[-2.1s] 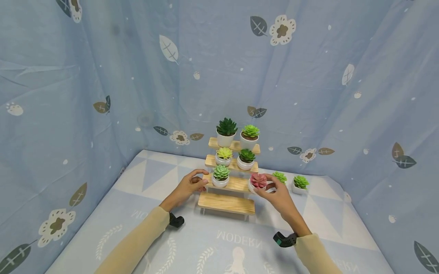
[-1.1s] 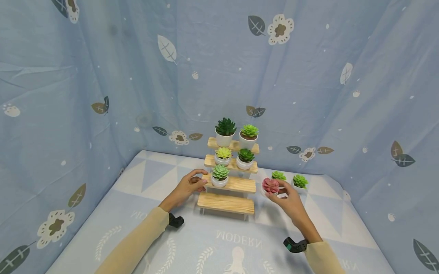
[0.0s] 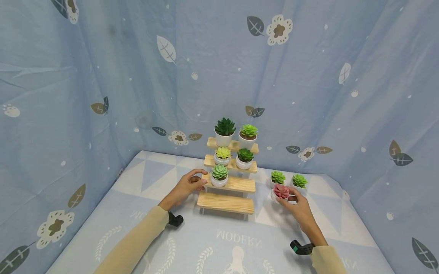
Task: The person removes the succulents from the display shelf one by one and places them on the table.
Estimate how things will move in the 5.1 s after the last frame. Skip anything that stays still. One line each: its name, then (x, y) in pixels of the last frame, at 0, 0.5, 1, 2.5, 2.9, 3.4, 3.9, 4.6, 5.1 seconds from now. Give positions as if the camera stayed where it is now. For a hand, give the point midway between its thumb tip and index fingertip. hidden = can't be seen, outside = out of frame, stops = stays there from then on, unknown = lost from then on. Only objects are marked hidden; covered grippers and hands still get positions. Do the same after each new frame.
right hand: (279, 192) (281, 193) (280, 195) (279, 198) (283, 192) (278, 185) (271, 182) (255, 182) (245, 182)

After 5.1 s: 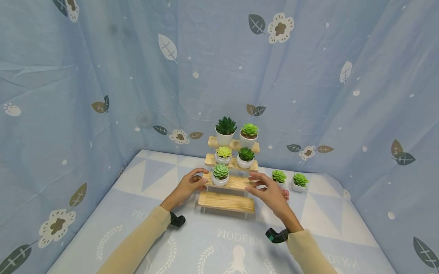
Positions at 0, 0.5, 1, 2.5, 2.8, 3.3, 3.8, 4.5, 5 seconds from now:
pale green succulent in round white pot: (221, 175) (221, 175) (221, 175) (221, 174) (222, 174) (225, 174) (230, 176) (240, 178) (251, 180)
right hand: (246, 181) (237, 179) (225, 177) (216, 175) (218, 173) (222, 173) (227, 175) (235, 178) (247, 180)

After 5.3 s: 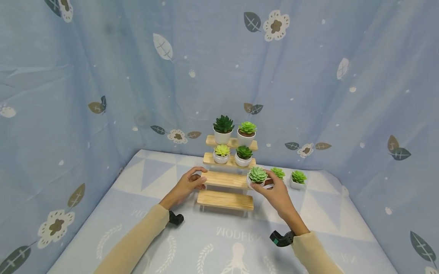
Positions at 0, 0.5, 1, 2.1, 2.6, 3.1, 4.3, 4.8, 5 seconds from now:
pale green succulent in round white pot: (257, 177) (267, 177) (274, 176) (290, 182) (296, 185) (302, 191) (301, 196) stops
right hand: (253, 177) (263, 178) (273, 177) (291, 183) (296, 186) (302, 191) (303, 198) stops

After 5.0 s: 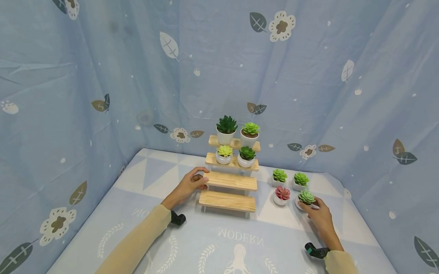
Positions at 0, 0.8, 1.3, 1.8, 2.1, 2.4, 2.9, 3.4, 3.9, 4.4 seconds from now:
right hand: (304, 200) (308, 192) (303, 184) (294, 177) (285, 173) (278, 170) (264, 165) (253, 159) (246, 157) (244, 156)

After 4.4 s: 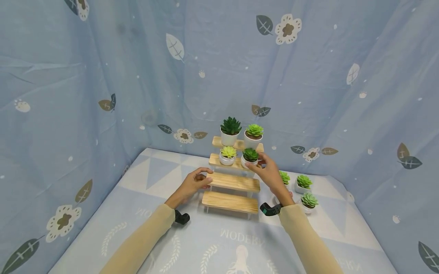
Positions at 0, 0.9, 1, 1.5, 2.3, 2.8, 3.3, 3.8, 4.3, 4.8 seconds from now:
small dark green succulent in round white pot: (250, 158) (252, 158) (253, 158) (260, 162) (273, 174) (280, 181) (286, 188) (290, 197) (292, 204) (293, 210)
right hand: (247, 157) (250, 157) (250, 157) (257, 161) (271, 173) (276, 179) (284, 186) (287, 194) (288, 202) (290, 208)

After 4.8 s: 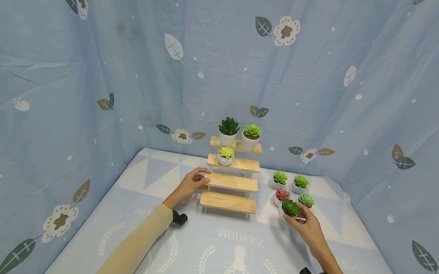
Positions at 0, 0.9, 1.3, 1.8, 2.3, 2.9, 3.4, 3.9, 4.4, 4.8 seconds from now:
small dark green succulent in round white pot: (290, 210) (289, 219) (287, 219) (286, 219) (285, 218) (285, 218) (285, 218) (285, 218) (285, 218) hidden
right hand: (287, 208) (286, 217) (285, 217) (284, 217) (292, 207) (293, 187) (274, 178) (259, 169) (247, 165) (239, 161)

